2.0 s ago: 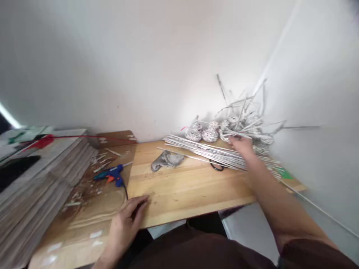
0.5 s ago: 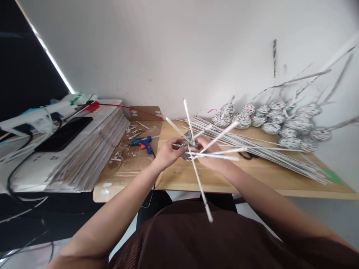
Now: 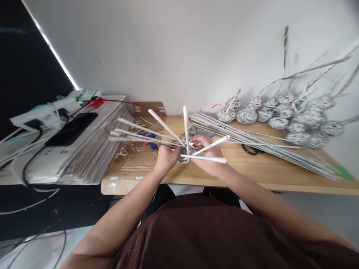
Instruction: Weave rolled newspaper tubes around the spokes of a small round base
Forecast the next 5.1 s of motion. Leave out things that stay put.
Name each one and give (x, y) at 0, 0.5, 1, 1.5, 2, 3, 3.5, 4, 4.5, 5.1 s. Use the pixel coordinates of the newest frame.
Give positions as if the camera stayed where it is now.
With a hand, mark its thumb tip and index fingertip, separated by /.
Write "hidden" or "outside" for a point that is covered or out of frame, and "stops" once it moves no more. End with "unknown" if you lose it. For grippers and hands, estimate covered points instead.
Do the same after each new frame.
woven newspaper base with spokes: (186, 152) (184, 160) (179, 172) (179, 179) (177, 183) (178, 183) (175, 183) (173, 185) (167, 182) (169, 187)
left hand: (183, 145)/(183, 145) (183, 152)/(181, 152) (178, 161)/(180, 158) (178, 168)/(180, 168) (180, 170)/(179, 170) (176, 167)/(176, 166) (174, 167)/(174, 164) unknown
right hand: (190, 154)/(191, 142) (187, 163)/(186, 157) (186, 166)/(186, 164) (183, 165)/(185, 168) (183, 175)/(184, 172) (180, 169)/(178, 166) (175, 168)/(177, 167) (175, 169)/(176, 170) (188, 160)/(186, 161) (172, 177)/(168, 174)

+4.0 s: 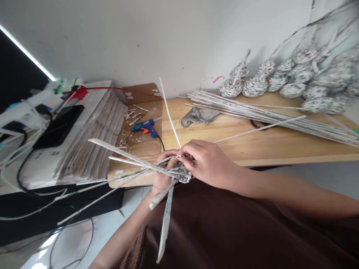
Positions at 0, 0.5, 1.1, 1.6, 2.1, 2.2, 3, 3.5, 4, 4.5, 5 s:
woven newspaper base with spokes: (181, 173) (175, 171) (177, 175) (149, 180) (140, 186) (139, 185) (132, 191) (117, 193) (113, 188) (110, 193) (138, 179)
blue hot glue gun: (146, 126) (146, 126) (146, 126) (146, 126) (148, 124) (150, 124) (158, 108) (160, 126) (158, 127) (159, 120) (165, 127)
right hand: (181, 156)/(182, 157) (194, 146)/(192, 146) (179, 165)/(174, 163) (162, 139)/(164, 137) (154, 132)/(153, 129) (157, 133)/(155, 129) (159, 127)/(160, 124) (161, 146)/(162, 142) (160, 147)/(161, 142) (158, 144)/(163, 137) (169, 152)/(173, 146)

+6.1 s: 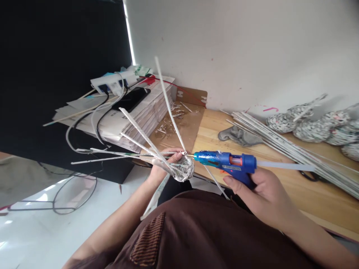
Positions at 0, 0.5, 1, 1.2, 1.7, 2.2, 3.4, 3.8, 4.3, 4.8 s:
woven newspaper base with spokes: (182, 168) (183, 168) (183, 172) (183, 173) (185, 176) (185, 179) stops
blue hot glue gun: (229, 163) (225, 166) (217, 173) (218, 172) (215, 175) (220, 174) (223, 172) (222, 175) (223, 175) (226, 177)
left hand: (182, 154)/(181, 151) (184, 153)/(183, 152) (185, 155)/(185, 152) (185, 157)/(185, 155) (187, 160)/(186, 159) (186, 162)/(185, 162) (184, 162)/(185, 160) (186, 163)/(186, 161) stops
right hand: (223, 176)/(217, 168) (223, 179)/(220, 174) (217, 182)/(212, 174) (219, 181)/(216, 181) (221, 185)/(221, 184) (225, 186)/(226, 187) (225, 187)/(224, 185) (226, 189)/(217, 182) (227, 190)/(225, 189) (231, 190)/(230, 193)

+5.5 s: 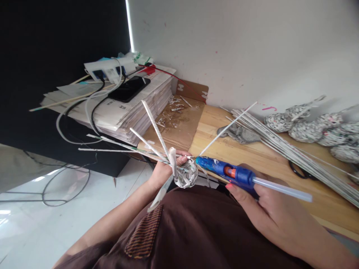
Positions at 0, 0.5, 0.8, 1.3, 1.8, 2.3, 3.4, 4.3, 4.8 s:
woven newspaper base with spokes: (186, 173) (186, 174) (186, 174) (186, 175) (185, 175) (155, 167) (158, 162) (197, 169) (192, 169)
blue hot glue gun: (229, 172) (229, 172) (231, 170) (230, 170) (217, 172) (220, 139) (187, 116) (196, 118) (190, 118)
left hand: (188, 158)/(187, 157) (188, 159)/(187, 157) (188, 158)/(188, 157) (188, 158)/(188, 157) (187, 158)/(186, 157) (155, 149)/(155, 148) (154, 144)/(152, 143) (200, 153)/(196, 152) (196, 153)/(194, 155)
right hand: (231, 184)/(232, 189) (233, 186)/(229, 185) (233, 185)/(229, 181) (231, 183)/(227, 180) (227, 183)/(227, 183) (219, 150)/(220, 141) (187, 125)/(191, 133) (257, 135)/(252, 137) (192, 133)/(186, 126)

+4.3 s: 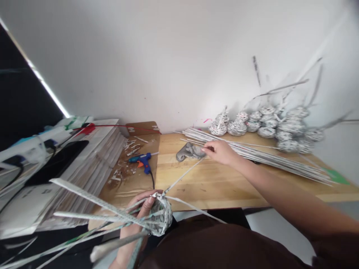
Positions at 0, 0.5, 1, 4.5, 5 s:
woven newspaper base with spokes: (159, 215) (156, 218) hidden hidden (145, 227)
bundle of rolled newspaper tubes: (255, 155) (255, 155) (255, 155) (278, 76) (264, 82)
right hand: (203, 148)/(202, 151) (152, 170)/(146, 165) (156, 171)/(152, 170) (243, 99)/(249, 96) (231, 108)/(234, 110)

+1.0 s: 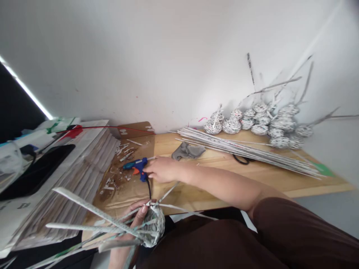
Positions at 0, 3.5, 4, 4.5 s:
woven newspaper base with spokes: hidden hidden (139, 235) (122, 238)
bundle of rolled newspaper tubes: (247, 151) (274, 76) (258, 83) (256, 104)
right hand: (150, 175)/(146, 173) (236, 97)/(242, 95) (225, 108)/(228, 109) (244, 87)/(237, 99)

